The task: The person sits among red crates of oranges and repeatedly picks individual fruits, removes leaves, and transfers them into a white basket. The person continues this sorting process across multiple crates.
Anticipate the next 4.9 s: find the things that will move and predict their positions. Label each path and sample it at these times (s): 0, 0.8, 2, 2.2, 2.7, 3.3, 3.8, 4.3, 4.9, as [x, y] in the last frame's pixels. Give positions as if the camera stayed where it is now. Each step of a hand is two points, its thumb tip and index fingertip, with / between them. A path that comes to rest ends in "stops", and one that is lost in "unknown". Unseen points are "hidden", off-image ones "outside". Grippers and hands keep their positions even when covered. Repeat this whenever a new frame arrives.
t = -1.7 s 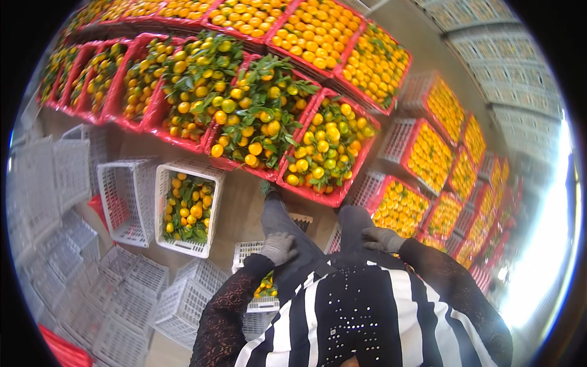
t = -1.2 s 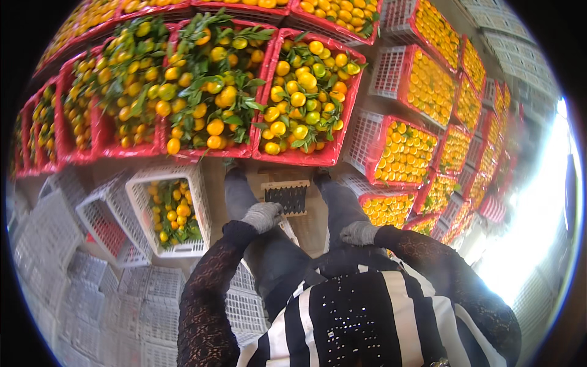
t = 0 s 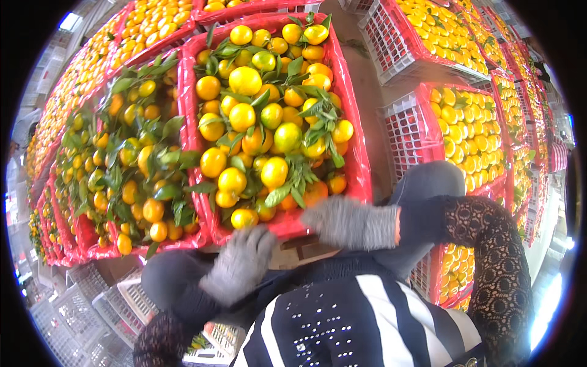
large yellow orange: [245, 81] [245, 81] [245, 81] [245, 81] [245, 81] [245, 81] [245, 81] [245, 63] [251, 57]
leafy yellow orange: hidden hidden hidden hidden hidden hidden hidden [325, 107] [327, 91]
yellow-green orange: [287, 138] hidden [308, 148] [331, 164] [331, 197] stops
left hand: [269, 257]/[271, 235] [262, 216]/[263, 205] [295, 163]/[290, 138] [306, 194]/[304, 173] [316, 199]/[308, 179] [285, 153]/[287, 123] [285, 139]/[280, 133] [254, 69]/[250, 47] [243, 54]/[239, 40]
right hand: [318, 234]/[310, 221] [303, 195]/[303, 191] [315, 164]/[308, 147] [346, 189]/[338, 177] [341, 145]/[333, 131] [330, 163]/[327, 155] [304, 91]/[298, 76] [324, 86]/[319, 91] [335, 72]/[321, 81]

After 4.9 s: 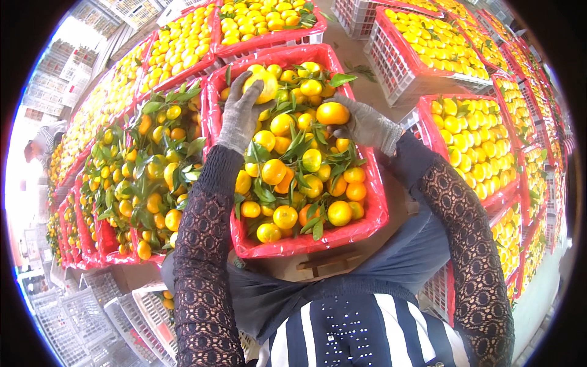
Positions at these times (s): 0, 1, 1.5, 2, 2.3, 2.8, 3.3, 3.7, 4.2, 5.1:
large yellow orange: [262, 86] [259, 103] [261, 123] [219, 155] [277, 168] [274, 165] [274, 165] [274, 165] [274, 165] hidden
leafy yellow orange: [332, 114] [328, 112] [301, 144] [349, 144] [312, 116] [292, 105] [292, 105] hidden hidden hidden
leafy yellow orange: hidden hidden hidden hidden hidden hidden hidden hidden [335, 108] [300, 142]
left hand: [256, 84]/[253, 71] [259, 91]/[264, 90] [253, 115]/[270, 111] [226, 144]/[237, 148] [276, 188]/[274, 181] [269, 97]/[263, 81] [258, 125]/[256, 121] [240, 110]/[242, 109] [284, 108]/[284, 90] [309, 153]/[301, 132]
right hand: [336, 96]/[326, 105] [314, 110]/[321, 102] [292, 139]/[276, 134] [330, 128]/[324, 133] [309, 98]/[311, 108] [310, 81]/[312, 71] [310, 69]/[310, 67] [286, 116]/[279, 104] [326, 115]/[321, 104] [320, 160]/[306, 149]

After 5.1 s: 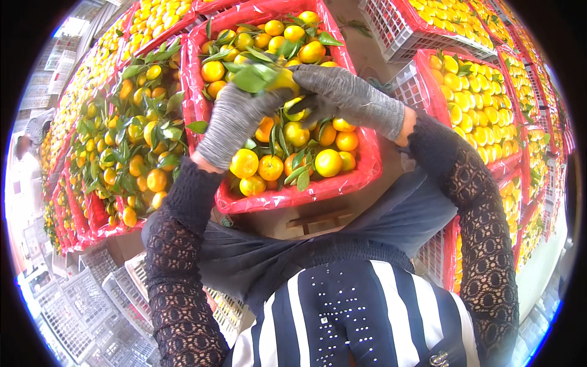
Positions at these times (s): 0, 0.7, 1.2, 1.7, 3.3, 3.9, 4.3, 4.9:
leafy yellow orange: [281, 83] [267, 108] [260, 139] [331, 154] hidden hidden hidden hidden
small greenish orange: [295, 109] [295, 109] [305, 125] [295, 108] [295, 108] [294, 107] [307, 102] hidden
left hand: [289, 93]/[281, 73] [264, 108]/[268, 88] [249, 109]/[274, 110] [337, 145]/[336, 132] [301, 154]/[297, 141] [282, 126]/[283, 110] [299, 160]/[301, 148] [291, 180]/[304, 155]
right hand: [302, 101]/[289, 92] [314, 122]/[306, 99] [310, 127]/[289, 118] [358, 164]/[343, 139] [322, 156]/[314, 134] [297, 120]/[288, 99] [309, 93]/[314, 90] [315, 139]/[300, 131]

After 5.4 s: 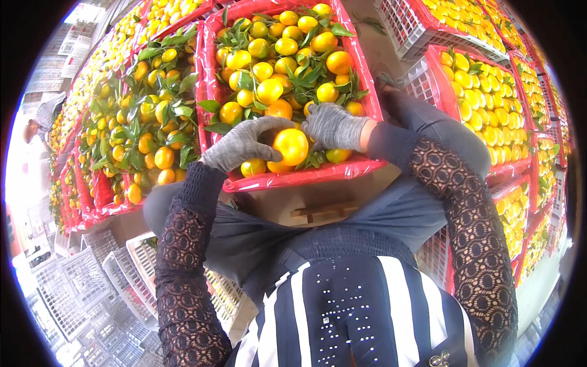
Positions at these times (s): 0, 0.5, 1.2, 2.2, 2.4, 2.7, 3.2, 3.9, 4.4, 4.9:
large ripe orange: [290, 147] [227, 116] [238, 131] [256, 116] [259, 113] [257, 121] [333, 136] [362, 146] stops
yellow orange: hidden hidden hidden hidden hidden hidden hidden hidden [245, 60] [318, 136]
left hand: [280, 162]/[292, 126] [210, 103]/[224, 94] [247, 108]/[239, 98] [277, 69]/[274, 66] [261, 106]/[258, 101] [257, 117]/[257, 103] [332, 134]/[332, 114] [251, 133]/[251, 125] [242, 67]/[239, 48] [309, 131]/[310, 119]
right hand: [321, 147]/[314, 128] [316, 142]/[320, 124] [286, 110]/[289, 94] [312, 95]/[307, 74] [307, 86]/[300, 70] [283, 96]/[268, 79] [339, 156]/[318, 119] [366, 160]/[351, 138] [366, 158]/[354, 139] [360, 159]/[350, 132]

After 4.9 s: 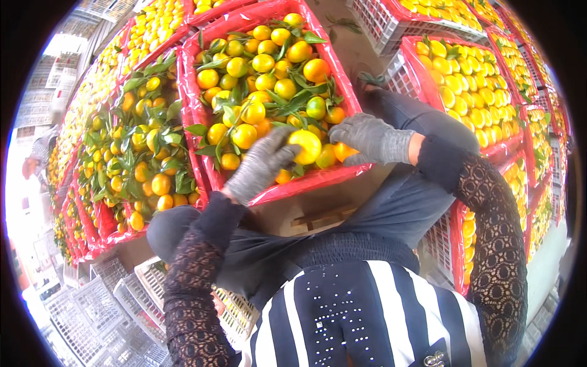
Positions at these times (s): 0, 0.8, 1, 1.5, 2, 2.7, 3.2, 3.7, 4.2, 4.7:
yellow orange: [304, 147] [328, 155] [325, 161] [325, 163] [325, 164] [322, 162] hidden hidden hidden hidden
large yellow orange: hidden hidden hidden [245, 136] [245, 136] [245, 136] [246, 133] [210, 69] [234, 88] [255, 107]
left hand: [294, 143]/[294, 130] [324, 167]/[312, 156] [296, 150]/[301, 142] [236, 126]/[231, 111] [220, 107]/[231, 84] [287, 166]/[288, 156] [256, 141]/[244, 117] [193, 64]/[207, 62] [250, 102]/[237, 96] [258, 124]/[251, 90]
right hand: [349, 162]/[335, 138] [331, 164]/[317, 141] [333, 168]/[314, 149] [333, 170]/[319, 154] [329, 169]/[317, 152] [321, 172]/[314, 152] [306, 175]/[292, 156] [304, 177]/[289, 160] stops

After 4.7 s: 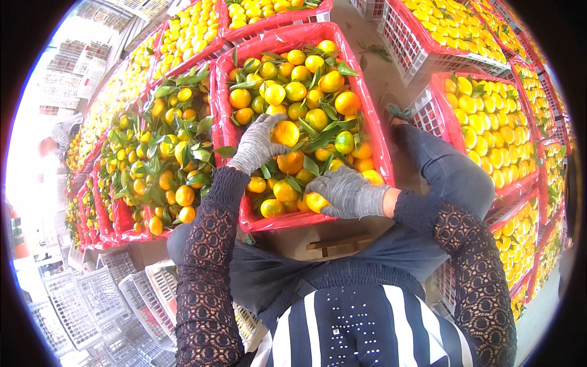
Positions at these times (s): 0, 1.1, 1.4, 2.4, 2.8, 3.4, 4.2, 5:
white plastic basket with oranges: [167, 292] [167, 292] [167, 292] [167, 292] [167, 292] [194, 308] [211, 297] [211, 297]
ripe orange: [318, 200] [319, 200] [319, 202] [321, 202] [321, 198] [329, 187] [330, 191] [321, 195]
large yellow orange: [285, 134] [273, 188] hidden hidden hidden hidden hidden hidden
left hand: [286, 150]/[282, 115] [273, 178]/[272, 164] [227, 40]/[225, 27] [300, 139]/[287, 129] [258, 125]/[251, 108] [212, 279]/[211, 283] [187, 187]/[180, 171] [213, 184]/[200, 158]
right hand: [324, 209]/[315, 189] [325, 210]/[315, 187] [325, 211]/[313, 190] [326, 209]/[316, 190] [326, 206]/[317, 186] [333, 193]/[318, 176] [333, 199]/[320, 180] [321, 205]/[314, 186]

